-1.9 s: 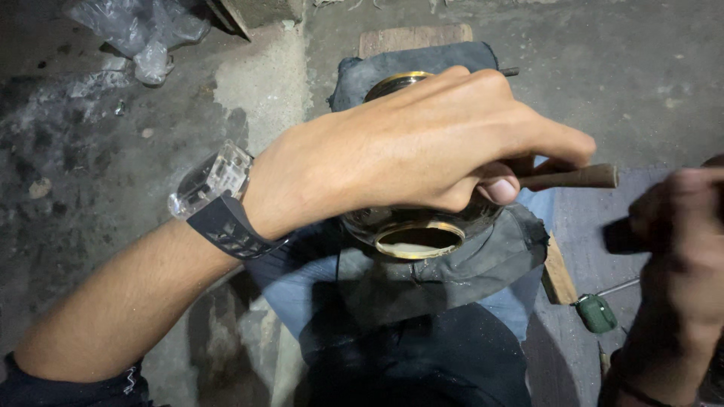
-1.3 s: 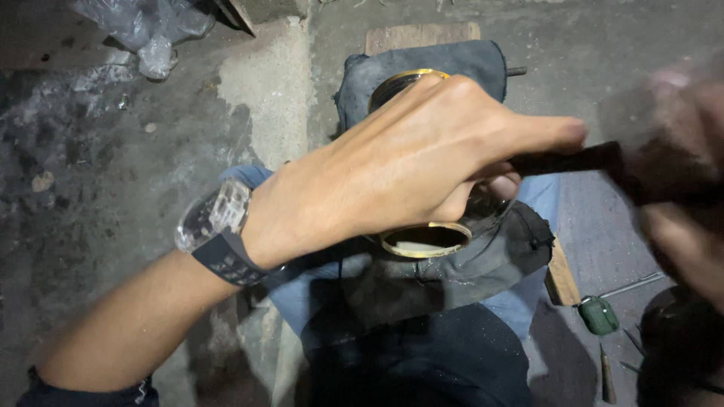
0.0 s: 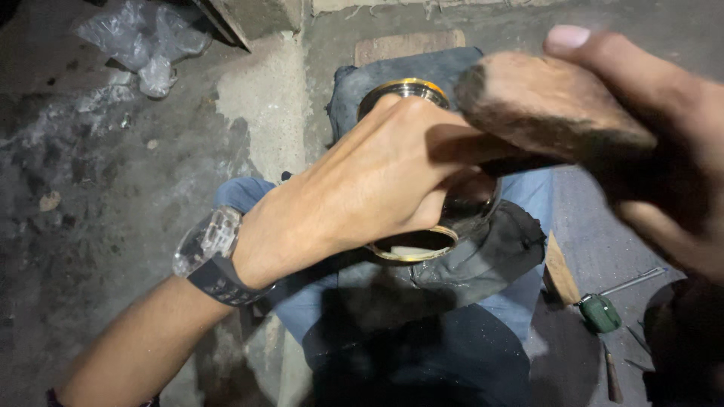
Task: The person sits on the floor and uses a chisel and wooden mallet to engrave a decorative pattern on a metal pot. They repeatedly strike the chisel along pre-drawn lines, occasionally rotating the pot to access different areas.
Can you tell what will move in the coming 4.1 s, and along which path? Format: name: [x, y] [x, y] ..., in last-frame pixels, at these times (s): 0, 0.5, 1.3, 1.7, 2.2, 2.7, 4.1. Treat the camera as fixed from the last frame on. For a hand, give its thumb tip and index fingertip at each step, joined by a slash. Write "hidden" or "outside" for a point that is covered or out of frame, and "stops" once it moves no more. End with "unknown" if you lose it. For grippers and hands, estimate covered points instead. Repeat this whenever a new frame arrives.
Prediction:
metal engraving chisel: [503, 165] [514, 183] [284, 109] [305, 154] [332, 197] [369, 210] [363, 183]
flat wooden mallet stick: [571, 119] [652, 162] [546, 180] [536, 107] [598, 164] [543, 87] [660, 89]
left hand: [472, 174]/[529, 132] [463, 189]/[529, 163] [294, 110]/[274, 89] [306, 149]/[297, 141] [359, 203]/[338, 177] [387, 195]/[381, 195] [381, 182]/[379, 174]
right hand: [570, 174]/[571, 63] [590, 172]/[630, 77] [505, 179]/[549, 126] [504, 151]/[549, 91] [549, 179]/[559, 157] [555, 120]/[568, 65] [632, 160]/[667, 60]

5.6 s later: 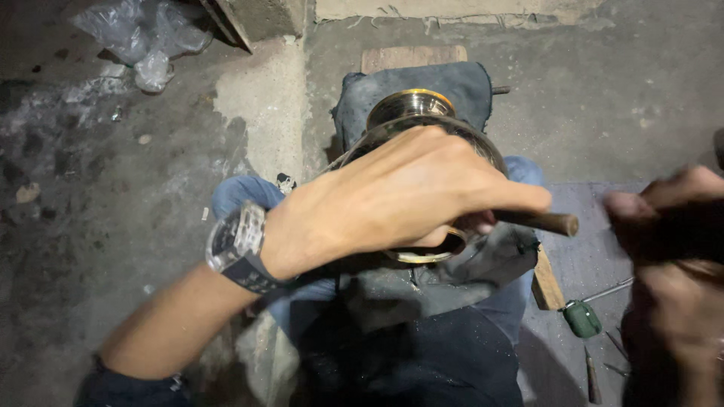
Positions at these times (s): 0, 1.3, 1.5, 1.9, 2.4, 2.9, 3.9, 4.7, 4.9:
metal engraving chisel: [518, 217] [530, 228] [514, 214] [455, 178] [404, 199] [379, 196] hidden hidden [437, 168]
flat wooden mallet stick: [684, 232] [668, 260] [680, 231] [556, 159] [366, 147] [581, 92] [418, 154] [506, 141] [537, 141]
left hand: [483, 201]/[568, 192] [479, 211]/[562, 206] [457, 208]/[547, 190] [449, 190]/[475, 181] [411, 200]/[417, 199] [400, 195]/[391, 167] [432, 186]/[445, 170] [420, 187]/[441, 162] [428, 192]/[457, 164]
right hand: [601, 217]/[628, 185] [609, 236]/[620, 232] [608, 226]/[631, 181] [598, 165]/[590, 100] [528, 153]/[452, 125] [610, 121]/[619, 21] [514, 145]/[415, 83] [547, 134]/[482, 76] [595, 153]/[541, 75]

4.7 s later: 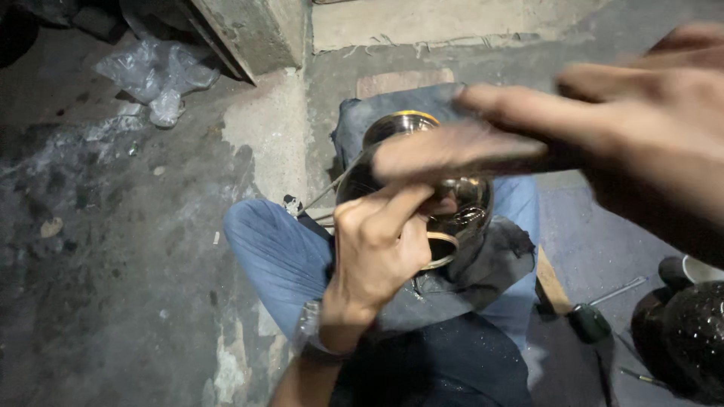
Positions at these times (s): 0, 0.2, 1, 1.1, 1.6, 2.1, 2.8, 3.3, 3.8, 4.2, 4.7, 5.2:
metal engraving chisel: hidden [431, 181] [510, 212] [511, 215] [514, 220] [461, 179] [393, 181] [344, 183] [390, 179] [396, 178] [405, 182] [412, 174]
flat wooden mallet stick: [492, 153] [523, 151] [639, 186] [634, 197] [648, 234] [673, 138] [464, 146] [635, 201] [663, 151] [342, 92] [433, 127] [479, 37]
left hand: [417, 200]/[434, 175] [424, 204]/[449, 176] [464, 213]/[527, 194] [475, 212]/[538, 193] [466, 209]/[546, 192] [446, 185]/[472, 160] [416, 206]/[435, 190] [365, 181]/[346, 168] [418, 183]/[398, 169] [412, 190]/[408, 174] [414, 186]/[420, 176] [413, 183]/[419, 162]
right hand: [530, 143]/[465, 95] [578, 159]/[520, 91] [580, 216]/[631, 168] [588, 211]/[638, 167] [592, 205]/[608, 208] [590, 169]/[603, 139] [535, 132]/[527, 100] [597, 187]/[636, 181] [588, 169]/[596, 164] [498, 103]/[450, 62] [526, 88]/[430, 68] [538, 118]/[477, 59]

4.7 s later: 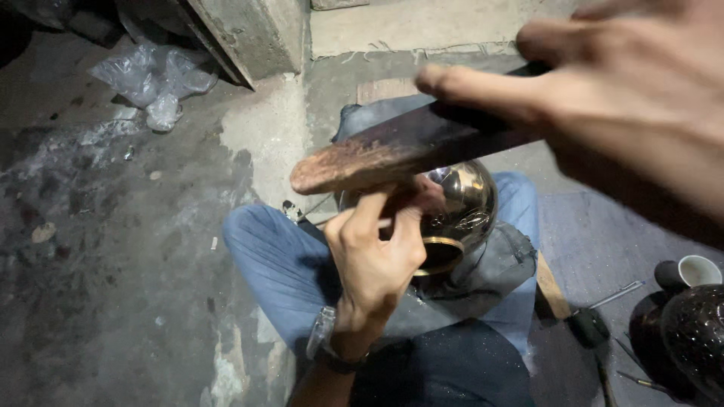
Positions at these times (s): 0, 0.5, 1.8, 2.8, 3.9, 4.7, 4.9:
metal engraving chisel: [407, 188] [415, 180] [497, 181] [466, 173] hidden [520, 211] [537, 232]
flat wooden mallet stick: [436, 133] [480, 45] [610, 134] [642, 72] [408, 165] [605, 250] [618, 264]
left hand: [417, 192]/[423, 182] [416, 189]/[422, 168] [475, 201]/[507, 161] [442, 186]/[468, 160] [418, 203]/[414, 206] [486, 218]/[537, 203] [504, 232]/[567, 222]
right hand: [528, 96]/[433, 75] [538, 125]/[478, 67] [565, 186]/[588, 143] [608, 157]/[583, 112] [513, 117]/[398, 108] [540, 277]/[556, 255] [552, 277]/[559, 262]

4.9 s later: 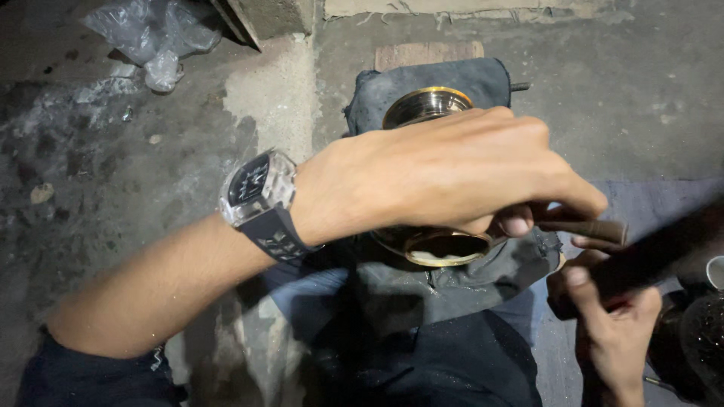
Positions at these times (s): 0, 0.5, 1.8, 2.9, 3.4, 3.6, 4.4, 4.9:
metal engraving chisel: [571, 225] [564, 245] [510, 185] hidden hidden hidden [423, 126] [425, 140]
flat wooden mallet stick: [645, 260] [671, 301] [631, 173] [407, 203] [347, 292] [435, 223] [585, 23] [430, 78]
left hand: [533, 223]/[609, 215] [529, 222]/[576, 236] [476, 196]/[505, 175] [412, 217]/[392, 217] [419, 226]/[384, 206] [403, 239]/[368, 198] [434, 139]/[433, 126] [428, 148]/[431, 142]
right hand: [570, 270]/[579, 254] [620, 253]/[676, 248] [629, 189]/[646, 130] [520, 180]/[390, 154] [411, 222]/[283, 165] [520, 195]/[420, 149] [642, 106]/[630, 19] [539, 63]/outside

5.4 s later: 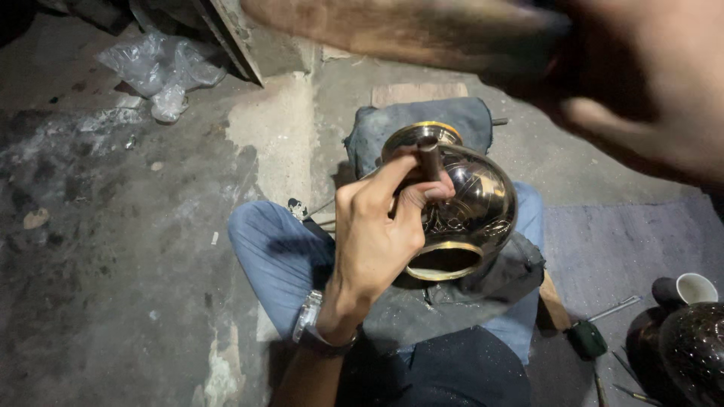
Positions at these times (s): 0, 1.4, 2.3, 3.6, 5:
metal engraving chisel: [431, 165] hidden [391, 200] [405, 198] [430, 182]
flat wooden mallet stick: [436, 28] [359, 196] [368, 173] [378, 176] [461, 133]
left hand: [429, 177]/[437, 165] [401, 226]/[381, 210] [416, 200]/[407, 201] [424, 196]/[419, 188] [432, 193]/[436, 179]
right hand: [528, 95]/[471, 34] [505, 146]/[417, 108] [428, 121]/[373, 88] [478, 118]/[371, 97] [547, 104]/[458, 64]

